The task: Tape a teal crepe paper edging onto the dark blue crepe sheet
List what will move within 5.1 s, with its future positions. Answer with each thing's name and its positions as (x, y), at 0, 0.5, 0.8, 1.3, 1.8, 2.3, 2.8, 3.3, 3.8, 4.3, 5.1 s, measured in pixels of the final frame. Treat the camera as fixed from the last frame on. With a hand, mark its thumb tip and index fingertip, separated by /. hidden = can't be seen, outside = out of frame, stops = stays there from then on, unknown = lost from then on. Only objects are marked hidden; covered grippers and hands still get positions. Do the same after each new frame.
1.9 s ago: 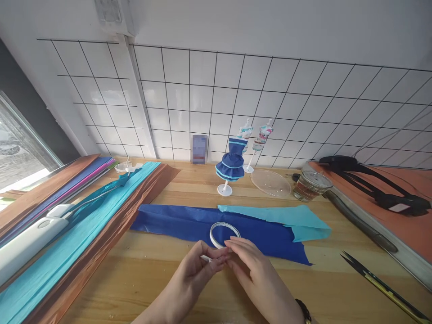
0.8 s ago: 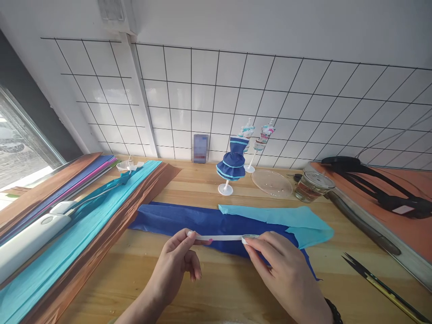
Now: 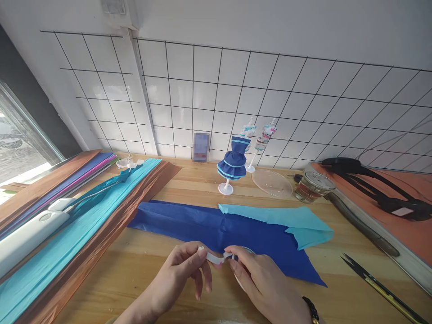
white double-sided tape roll: (246, 265) (244, 283) (242, 295) (242, 294) (241, 290) (259, 283) (267, 279) (265, 281) (254, 273) (248, 289) outside
left hand: (209, 247)/(221, 266) (208, 251)/(211, 267) (199, 241)/(200, 253) (181, 225)/(184, 231) (180, 220)/(182, 234) (190, 228)/(186, 236) (192, 229)/(187, 239) (192, 228)/(190, 237) (197, 231)/(190, 233) (186, 229)/(184, 224) (188, 241)/(193, 242)
right hand: (235, 261)/(224, 252) (242, 266)/(221, 254) (242, 269)/(226, 273) (234, 260)/(227, 271) (235, 264)/(229, 269) (245, 244)/(244, 260) (247, 243)/(260, 263) (248, 245)/(255, 261) (246, 252)/(239, 252) (236, 262)/(239, 270) (332, 288)/(298, 269)

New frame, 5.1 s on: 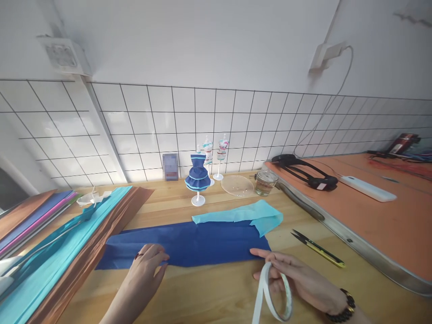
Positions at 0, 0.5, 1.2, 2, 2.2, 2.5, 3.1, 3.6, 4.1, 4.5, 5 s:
white double-sided tape roll: (277, 292) (289, 277) (280, 291) (226, 278) (225, 280) (220, 284) (189, 281) (188, 298) (188, 302) stops
dark blue crepe paper sheet: (192, 244) (197, 244) (207, 250) stops
left hand: (163, 262)/(170, 261) (178, 269)/(181, 267) (190, 305)/(188, 303) (174, 299)/(173, 320) (165, 298)/(162, 322) (137, 295)/outside (111, 280)/(109, 302) (110, 282)/(106, 306) (97, 300)/outside (94, 309)/outside (93, 313)/outside
right hand: (272, 257)/(254, 252) (286, 249)/(273, 254) (273, 266)/(275, 284) (224, 260)/(222, 270) (220, 273)/(217, 277) (210, 290)/(206, 287) (174, 272)/(177, 278) (173, 271)/(180, 286) (171, 287)/(179, 295) (173, 290)/(178, 296) (176, 290)/(177, 297)

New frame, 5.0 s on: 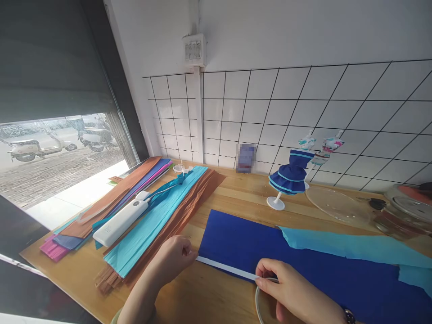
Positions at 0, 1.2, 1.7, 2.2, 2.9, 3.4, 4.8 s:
white double-sided tape roll: (278, 308) (278, 309) (283, 313) (286, 316) (285, 318) stops
left hand: (193, 253)/(184, 259) (193, 252)/(187, 260) (192, 252)/(184, 254) (193, 252)/(184, 254) (192, 252)/(183, 253) (194, 252)/(183, 253) (252, 306)/(245, 278)

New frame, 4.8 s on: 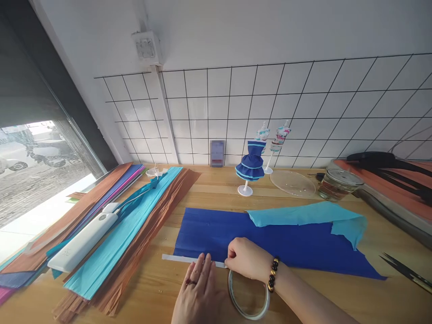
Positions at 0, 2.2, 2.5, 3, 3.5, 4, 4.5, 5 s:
white double-sided tape roll: (248, 291) (303, 299) (300, 277) (299, 268) (302, 269) (306, 272) (311, 275) (312, 282)
left hand: (223, 288)/(217, 264) (213, 286)/(223, 262) (214, 287)/(224, 263) (217, 287)/(225, 263) (222, 288)/(232, 263) (224, 288)/(234, 263) (246, 293)/(250, 263) (257, 296)/(251, 262)
right hand: (233, 261)/(231, 269) (293, 288)/(285, 296) (289, 268)/(291, 281) (290, 263)/(294, 276) (292, 263)/(299, 279) (299, 267)/(310, 283) (302, 268)/(314, 285) (307, 276)/(301, 272)

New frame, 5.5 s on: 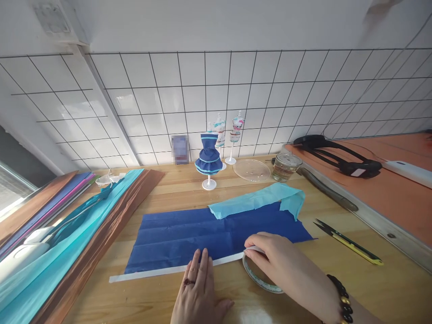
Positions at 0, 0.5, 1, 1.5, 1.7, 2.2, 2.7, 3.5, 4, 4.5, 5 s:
white double-sided tape roll: (263, 270) (263, 269) (264, 272) (265, 273) (265, 273) (267, 275) (272, 273) (277, 272) (285, 267) (292, 259) (289, 258)
left hand: (218, 294)/(211, 258) (214, 290)/(220, 259) (216, 292)/(222, 260) (239, 301)/(232, 258) (244, 301)/(236, 256) (246, 298)/(237, 256) (256, 301)/(242, 255) (254, 297)/(246, 255) (256, 290)/(249, 253) (254, 293)/(252, 252) (264, 293)/(258, 251)
right hand: (252, 248)/(254, 263) (249, 241)/(250, 255) (249, 243)/(254, 255) (249, 246)/(258, 255) (249, 246)/(259, 254) (253, 247)/(263, 256) (254, 245)/(267, 252) (258, 247)/(266, 252) (268, 242)/(272, 247) (271, 236)/(273, 242) (269, 235)/(271, 241)

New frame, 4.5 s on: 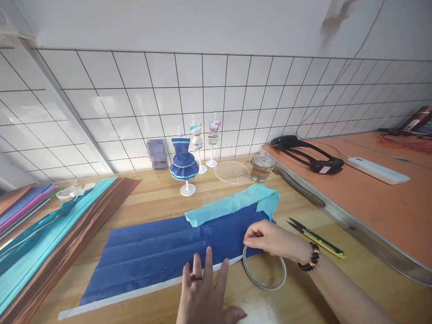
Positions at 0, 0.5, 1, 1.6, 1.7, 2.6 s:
left hand: (229, 305)/(227, 261) (239, 304)/(233, 259) (243, 305)/(235, 259) (255, 313)/(234, 260) (256, 313)/(234, 259) (253, 309)/(234, 258)

